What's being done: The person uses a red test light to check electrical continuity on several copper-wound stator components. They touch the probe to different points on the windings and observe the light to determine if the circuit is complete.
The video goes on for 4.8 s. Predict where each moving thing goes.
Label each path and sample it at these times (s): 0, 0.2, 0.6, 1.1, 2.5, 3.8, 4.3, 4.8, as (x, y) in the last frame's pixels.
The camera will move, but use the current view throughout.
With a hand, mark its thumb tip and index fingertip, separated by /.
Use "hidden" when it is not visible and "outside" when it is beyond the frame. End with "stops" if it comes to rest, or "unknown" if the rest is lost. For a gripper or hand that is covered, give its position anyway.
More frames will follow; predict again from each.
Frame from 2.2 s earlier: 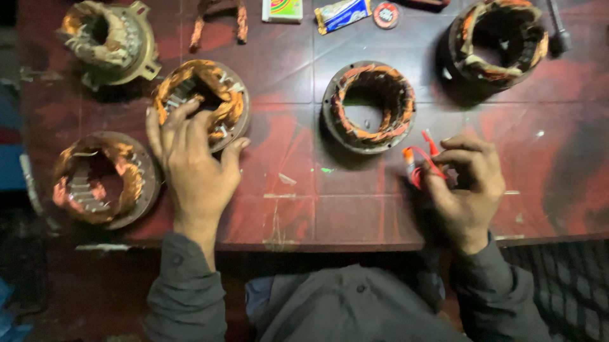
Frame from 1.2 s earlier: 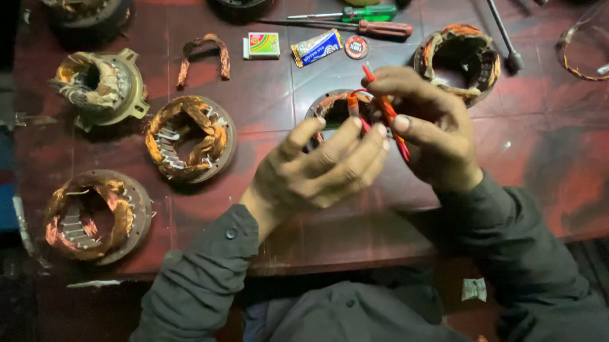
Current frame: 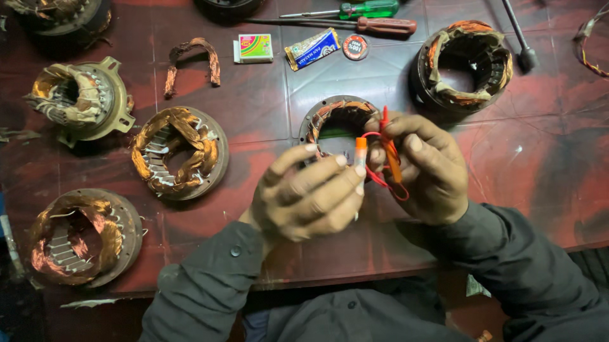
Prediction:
red test light with two probes and wire: (381, 160) (372, 159) (358, 179) (357, 179) (359, 107) (341, 104) (340, 118) (372, 127)
white twist tie: hidden hidden hidden hidden hidden (370, 136) (376, 142) (398, 137)
small red probe cap: (385, 112) (401, 108) hidden hidden (516, 62) (390, 3) hidden hidden
left hand: (350, 188)/(360, 194) (330, 184)/(318, 173) (334, 176)/(332, 148) (341, 181)/(345, 155) (201, 117)/(184, 86) (348, 111)/(335, 80) (320, 113)/(309, 74) (345, 146)/(335, 122)
right hand: (415, 141)/(394, 129) (408, 143)/(408, 128) (390, 164)/(389, 143) (376, 171)/(373, 150) (491, 64)/(502, 48) (396, 108)/(436, 63) (373, 143)/(385, 129) (387, 138)/(402, 126)

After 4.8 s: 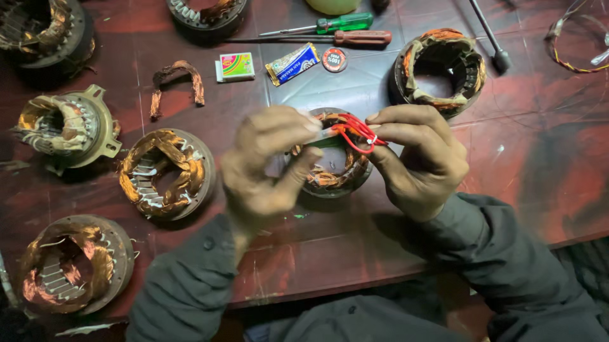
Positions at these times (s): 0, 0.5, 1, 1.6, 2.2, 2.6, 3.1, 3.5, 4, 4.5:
red test light with two probes and wire: (346, 131) (347, 138) (343, 135) (325, 132) (330, 133) (343, 139) (337, 152) (347, 140) (349, 144) (344, 153)
white twist tie: (372, 140) (361, 145) (344, 150) (334, 157) (336, 157) (340, 159) (327, 176) (343, 157) (342, 157) (342, 164)
small red probe cap: hidden hidden (364, 77) (282, 88) (288, 95) (340, 93) (349, 95) (345, 96) (352, 97) (348, 109)
left hand: (321, 151)/(306, 128) (363, 179)/(353, 168) (342, 169)/(330, 153) (336, 162)/(323, 147) (325, 157)/(322, 147) (330, 165)/(324, 159) (317, 169)/(325, 179) (328, 162)/(312, 153) (334, 164)/(328, 157) (335, 168)/(330, 163)
right hand: (365, 141)/(376, 128) (354, 149)/(368, 136) (342, 162)/(347, 138) (345, 165)/(341, 143) (345, 164)/(340, 145) (348, 167)/(352, 149) (342, 181)/(340, 168) (351, 166)/(359, 147) (351, 172)/(359, 159) (351, 176)/(355, 163)

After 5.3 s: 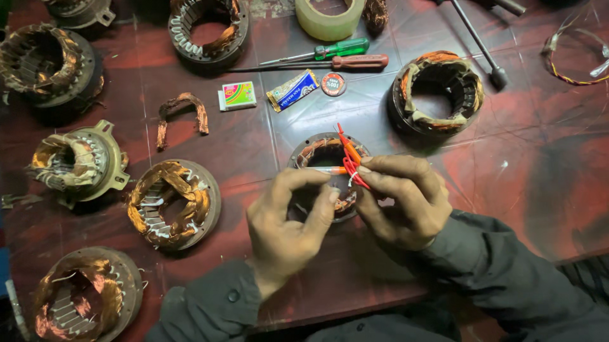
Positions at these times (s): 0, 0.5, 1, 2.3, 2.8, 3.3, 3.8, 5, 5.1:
red test light with two probes and wire: (348, 165) (341, 173) (345, 171) (338, 189) (343, 179) (347, 175) stops
white twist tie: (352, 178) (337, 187) (348, 189) (336, 206) (342, 203) (345, 199) (346, 200) (345, 196) (342, 195)
left hand: (331, 192)/(320, 176) (330, 193)/(324, 188) (327, 199)/(337, 201) (332, 207)/(323, 203) (319, 197)/(329, 207) (328, 202)/(324, 186) (328, 203)/(322, 184) (336, 204)/(323, 188) (333, 202)/(320, 188)
right hand: (355, 187)/(364, 172) (344, 196)/(353, 182) (353, 199)/(360, 180) (342, 215)/(348, 201) (351, 214)/(356, 197) (350, 208)/(359, 192) (351, 206)/(360, 191) (347, 204)/(358, 191) (345, 206)/(355, 189)

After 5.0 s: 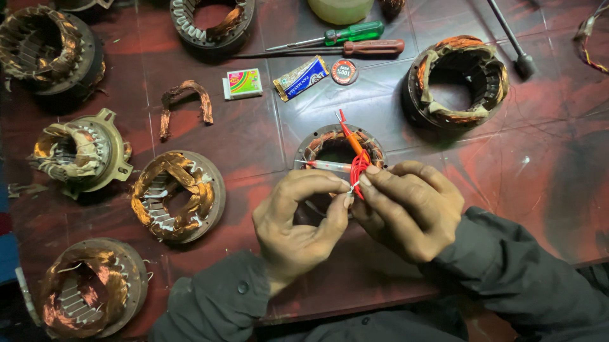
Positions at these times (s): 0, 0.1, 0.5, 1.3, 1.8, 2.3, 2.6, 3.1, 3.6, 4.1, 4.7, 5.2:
red test light with two probes and wire: (356, 166) (356, 165) (352, 161) (350, 163) (352, 171) (352, 168) (352, 170) (355, 167) (353, 166) (346, 159) (350, 170) (349, 167)
white twist tie: (353, 187) (350, 186) (346, 184) (339, 181) (344, 187) (350, 179) (349, 185) (353, 183) (351, 184) (335, 176) hidden hidden
left hand: (344, 195)/(330, 179) (341, 193)/(326, 178) (337, 188)/(337, 177) (337, 186)/(317, 187) (327, 191)/(313, 156) (340, 185)/(333, 176) (341, 189)/(332, 179) (336, 188)/(343, 185) (348, 194)/(340, 183) (321, 178)/(326, 173) (341, 189)/(334, 183) (345, 192)/(342, 183)
right hand: (355, 195)/(367, 181) (353, 197)/(364, 180) (355, 196)/(357, 178) (352, 199)/(356, 183) (356, 200)/(360, 185) (361, 191)/(366, 177) (359, 195)/(363, 183) (364, 195)/(369, 181) (361, 197)/(366, 181) (354, 193)/(348, 175) (370, 169)/(368, 167) (364, 176)/(370, 174)

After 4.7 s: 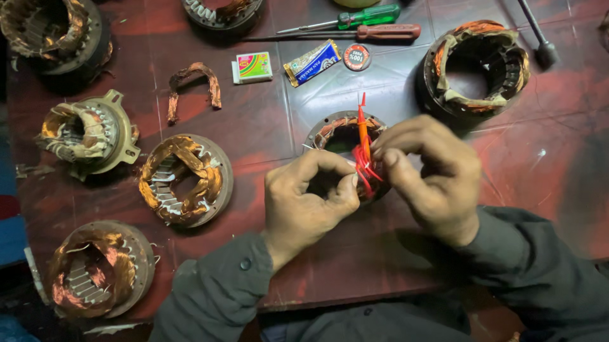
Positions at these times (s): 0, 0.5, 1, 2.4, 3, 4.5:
red test light with two probes and wire: (364, 157) (363, 153) (362, 146) (399, 126) (336, 159) (331, 150)
small red probe cap: (364, 99) (365, 97) (368, 98) hidden (377, 74) hidden
left hand: (354, 176)/(346, 170) (358, 179)/(356, 169) (351, 173)/(347, 162) (334, 150)/(346, 142) (309, 142)/(329, 126) (192, 73)/(188, 46)
right hand: (385, 156)/(383, 154) (378, 163)/(385, 161) (374, 159)/(383, 151) (458, 149)/(505, 136) (379, 218)/(371, 196) (550, 111)/(533, 92)

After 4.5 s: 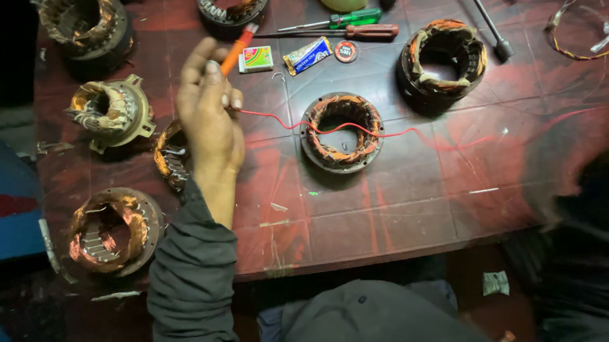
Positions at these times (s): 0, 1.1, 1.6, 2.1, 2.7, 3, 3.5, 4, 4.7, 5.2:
red test light with two probes and wire: (324, 128) (314, 111) (318, 111) (348, 121) (311, 117) (317, 113) (323, 104) (300, 101) (245, 106) (240, 93)
round copper-wound stator: (342, 133) (342, 133) (342, 133) (342, 133) (342, 133) (342, 133) (342, 133) (342, 133) (359, 58) (303, 38)
left hand: (211, 65)/(208, 45) (298, 98)/(298, 71) (297, 101)/(304, 79) (283, 95)/(309, 96) (271, 90)/(287, 69) (291, 102)/(313, 85) (300, 116)/(297, 96) (300, 104)/(292, 85) (248, 105)/(231, 88) (246, 97)/(228, 82)
right hand: (498, 86)/(486, 75) (339, 66)/(345, 49) (360, 52)/(366, 28) (392, 28)/(389, 36) (353, 73)/(342, 37) (337, 85)/(346, 63) (348, 99)/(355, 77) (335, 135)/(341, 81) (372, 108)/(374, 84) (330, 55)/(317, 34)

